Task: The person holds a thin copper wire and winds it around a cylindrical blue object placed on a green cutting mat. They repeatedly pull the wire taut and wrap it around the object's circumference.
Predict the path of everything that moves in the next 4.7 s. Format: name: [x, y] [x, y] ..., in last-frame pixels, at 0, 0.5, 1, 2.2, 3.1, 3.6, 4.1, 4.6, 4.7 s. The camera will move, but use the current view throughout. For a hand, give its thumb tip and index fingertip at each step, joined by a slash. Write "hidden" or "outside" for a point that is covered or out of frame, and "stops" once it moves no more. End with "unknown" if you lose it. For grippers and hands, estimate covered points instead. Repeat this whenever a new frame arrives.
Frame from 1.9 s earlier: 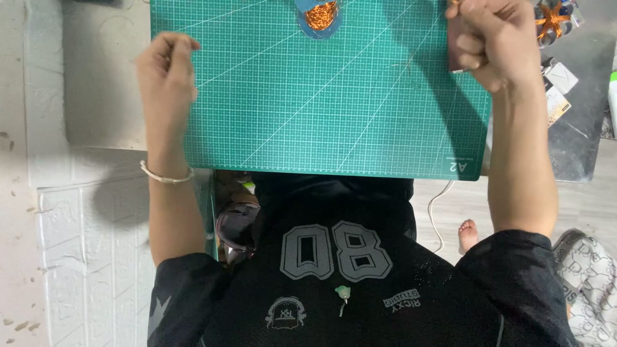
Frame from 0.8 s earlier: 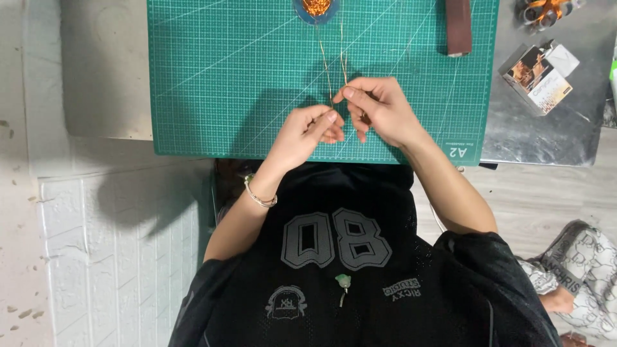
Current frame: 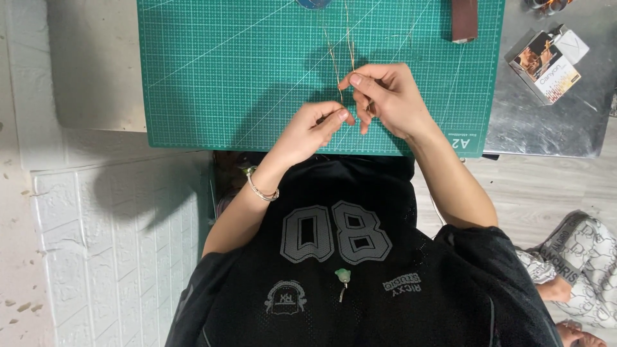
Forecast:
thin copper wire: [347, 108] [349, 106] [349, 106] [344, 111] [345, 118] [345, 120] [348, 122] [346, 110] [346, 110]
left hand: [349, 114]/[353, 129] [353, 120]/[357, 131] [356, 127]/[358, 135] [362, 129]/[363, 128] [361, 133]/[363, 133] [361, 129]/[364, 131] [364, 131]/[368, 131] [359, 130]/[363, 134] [362, 130]/[365, 135]
right hand: [350, 80]/[339, 89] [356, 78]/[343, 80] [355, 79]/[345, 80] [346, 82]/[332, 84] [347, 77]/[334, 79] [388, 109]/[377, 114] [349, 151]/[339, 159] [388, 123]/[375, 116] [403, 58]/[393, 39]

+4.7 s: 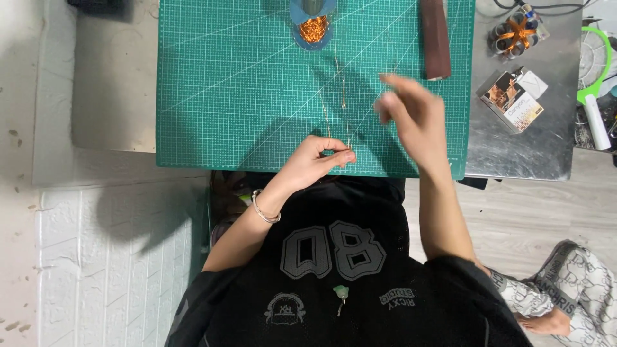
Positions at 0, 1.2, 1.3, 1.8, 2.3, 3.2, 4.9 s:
thin copper wire: [339, 137] [337, 143] [337, 142] [334, 141] [318, 117] hidden hidden
left hand: [354, 154]/[356, 159] [353, 154]/[352, 162] [352, 153]/[352, 161] [352, 152]/[350, 160] [329, 130]/[323, 119] outside/[306, 18] outside/[250, 6]
right hand: [386, 93]/[377, 78] [319, 29]/[317, 36] [321, 30]/[317, 35] [313, 37]/[317, 23] [318, 36]/[318, 28] [314, 43]/[306, 34] unknown

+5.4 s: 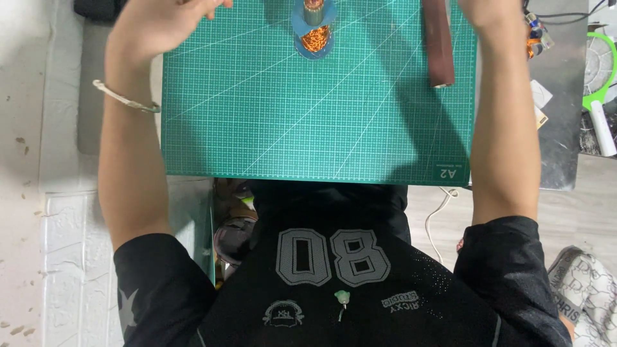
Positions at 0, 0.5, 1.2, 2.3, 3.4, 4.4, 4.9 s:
thin copper wire: hidden [348, 19] [368, 105] [357, 107] [361, 112] [351, 113] [349, 109]

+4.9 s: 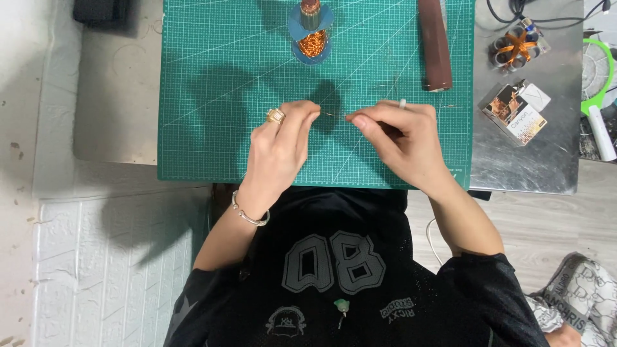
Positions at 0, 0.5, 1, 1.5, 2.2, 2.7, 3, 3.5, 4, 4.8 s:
thin copper wire: [344, 116] [328, 107] [330, 117] [331, 115] [330, 136] [327, 132] [336, 133] [328, 141] [332, 150] [337, 132]
left hand: [313, 112]/[320, 110] [309, 111]/[311, 114] [310, 121]/[312, 120] [317, 123]/[316, 114] [304, 136]/[307, 147] [287, 134]/[285, 135] [325, 147]/[334, 125] [324, 144]/[322, 146] [324, 151]/[318, 166] [321, 135]/[334, 123]
right hand: [356, 114]/[348, 124] [351, 119]/[342, 97] [342, 118]/[334, 111] [344, 115]/[332, 115] [344, 134]/[337, 138] [351, 137]/[345, 138] [335, 141]/[343, 148] [330, 147]/[342, 157] [346, 148]/[340, 152] [346, 134]/[345, 143]

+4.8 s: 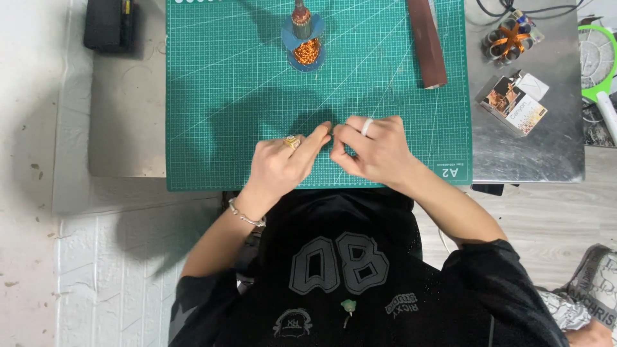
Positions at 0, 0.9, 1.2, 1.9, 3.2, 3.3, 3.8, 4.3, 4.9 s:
thin copper wire: [332, 133] [333, 102] [337, 97] [362, 94] [374, 88] [349, 63] [289, 66] [293, 67] [368, 76]
left hand: [316, 136]/[328, 124] [251, 119]/[252, 117] [236, 112]/[235, 113] [227, 108]/[224, 110] [193, 98]/[199, 98] [166, 85]/[179, 91] [101, 62]/[107, 78] [103, 68]/[116, 72] [202, 85]/[203, 107]
right hand: [341, 134]/[340, 143] [412, 89]/[414, 98] [439, 85]/[437, 90] [513, 85]/[510, 91] [549, 90]/[548, 95] [522, 88]/[543, 105] [453, 89]/[476, 108] [476, 79]/[494, 97] [557, 77]/[551, 87]

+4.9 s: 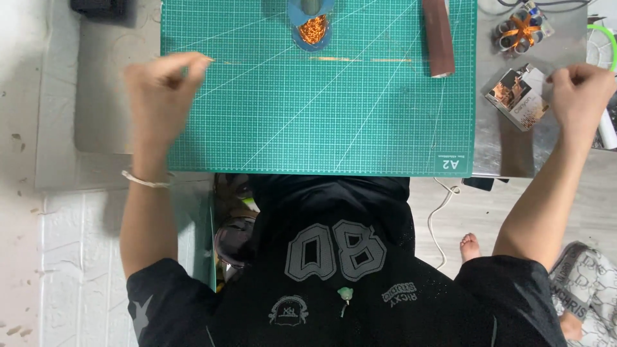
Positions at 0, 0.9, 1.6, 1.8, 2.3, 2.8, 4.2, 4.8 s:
thin copper wire: [376, 60] [289, 59] [320, 126] [320, 128] [323, 125] [332, 124] [357, 79] [364, 65]
small printed cigarette box: [517, 100] [517, 100] [517, 100] [517, 100] [517, 100] [517, 100] hidden [513, 116]
left hand: [202, 55]/[203, 80] [223, 73]/[235, 78] [301, 130]/[309, 125] [301, 130]/[309, 128] [294, 130]/[306, 126] [286, 130]/[300, 122] [205, 96]/[209, 88] [166, 73]/[175, 74]
right hand: [562, 74]/[555, 85] [556, 83]/[562, 65] [327, 130]/[319, 129] [332, 132]/[321, 131] [337, 130]/[336, 130] [362, 109]/[363, 112] [500, 74]/[511, 69] [561, 68]/[572, 68]

